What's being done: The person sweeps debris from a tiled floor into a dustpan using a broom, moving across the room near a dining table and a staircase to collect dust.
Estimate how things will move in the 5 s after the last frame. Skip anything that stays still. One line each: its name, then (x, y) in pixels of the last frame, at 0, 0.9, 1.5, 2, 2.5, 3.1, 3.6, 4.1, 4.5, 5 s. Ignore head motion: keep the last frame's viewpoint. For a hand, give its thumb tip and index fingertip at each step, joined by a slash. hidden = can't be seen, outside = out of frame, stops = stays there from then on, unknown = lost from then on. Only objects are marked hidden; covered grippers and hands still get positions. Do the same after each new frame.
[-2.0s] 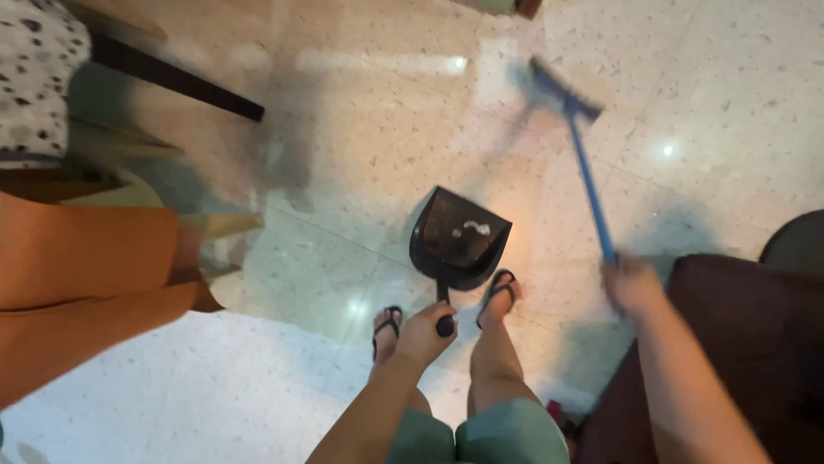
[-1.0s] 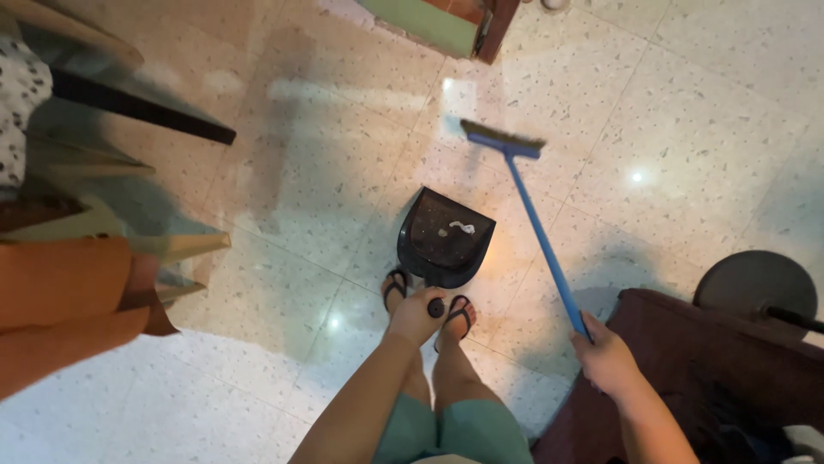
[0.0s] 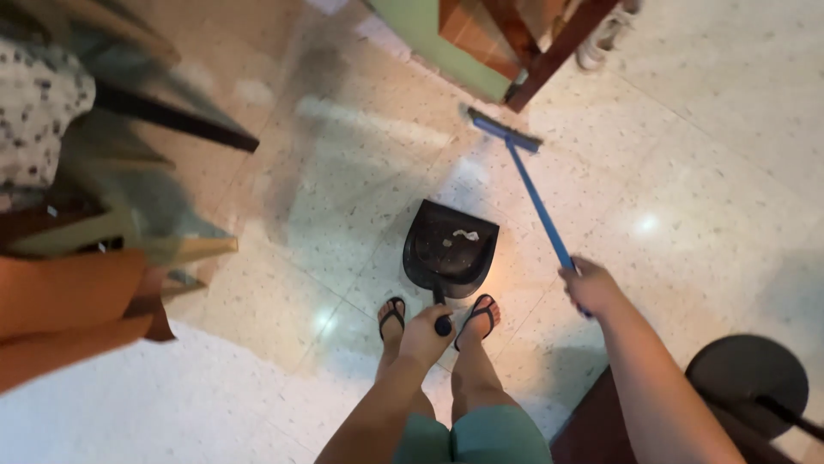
blue broom: (533, 195) (558, 228) (593, 183) (625, 259) (644, 264) (639, 311) (538, 326) (638, 355) (729, 352) (655, 343)
black long-handled dustpan: (449, 251) (466, 251) (514, 245) (532, 247) (542, 249) (529, 258) (505, 265) (557, 288) (622, 288) (633, 283)
left hand: (454, 323)/(450, 309) (483, 327)/(478, 315) (503, 329)/(502, 317) (517, 329)/(516, 315) (516, 331)/(520, 318) (483, 325)/(490, 318) (453, 322)/(463, 312) (505, 338)/(516, 329) (563, 339)/(570, 331) (573, 337)/(578, 327)
right hand: (562, 269)/(561, 265) (613, 334)/(614, 320) (595, 261)/(605, 250) (657, 369)/(655, 356) (615, 331)/(612, 332) (614, 387)/(613, 382) (493, 396)/(502, 387) (599, 422)/(605, 417) (682, 375)/(673, 379) (660, 445)/(648, 429)

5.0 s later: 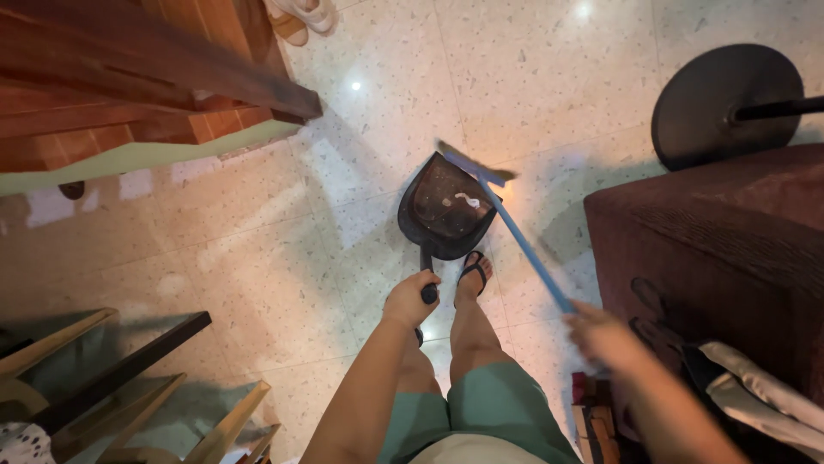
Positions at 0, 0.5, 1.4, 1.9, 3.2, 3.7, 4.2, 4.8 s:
blue broom: (514, 229) (513, 95) (542, 223) (649, 127) outside outside outside outside
black long-handled dustpan: (447, 208) (420, 216) (432, 249) (447, 173) outside outside outside outside
left hand: (435, 296)/(436, 283) (425, 313)/(421, 301) (428, 282)/(418, 270) (420, 202)/(412, 186) outside outside outside outside
right hand: (570, 318)/(566, 303) (520, 171)/(524, 169) (623, 350)/(618, 313) (706, 275)/(679, 259) outside outside unknown

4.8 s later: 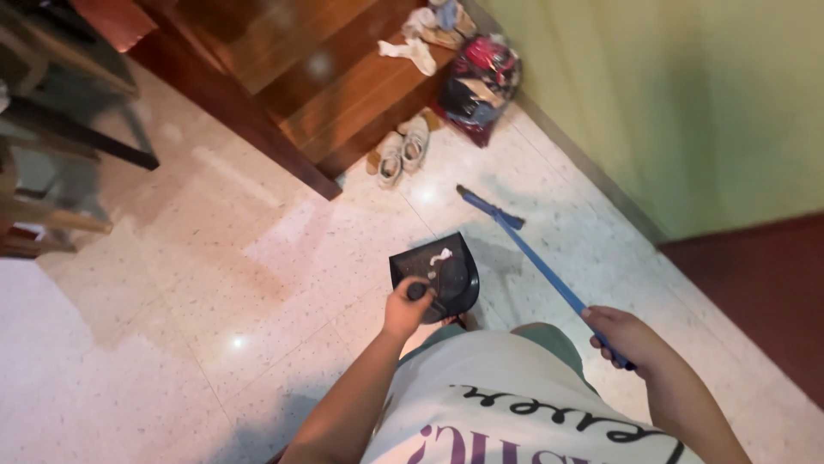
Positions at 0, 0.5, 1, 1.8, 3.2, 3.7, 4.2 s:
blue broom: (541, 267) (583, 217) (619, 192) (551, 120) (472, 154) (495, 184) (478, 192)
black long-handled dustpan: (436, 273) (468, 247) (534, 225) (520, 195) (492, 223) (487, 235) (484, 251)
left hand: (432, 291)/(426, 284) (486, 272)/(477, 268) (559, 257)/(548, 250) (566, 237)/(559, 230) (541, 273)/(531, 267) (539, 285)/(529, 279) (546, 302)/(534, 295)
right hand: (586, 314)/(579, 318) (650, 254)/(646, 255) (680, 206)/(670, 209) (612, 135)/(604, 128) (517, 177)/(514, 171) (555, 213)/(548, 208) (543, 207)/(535, 204)

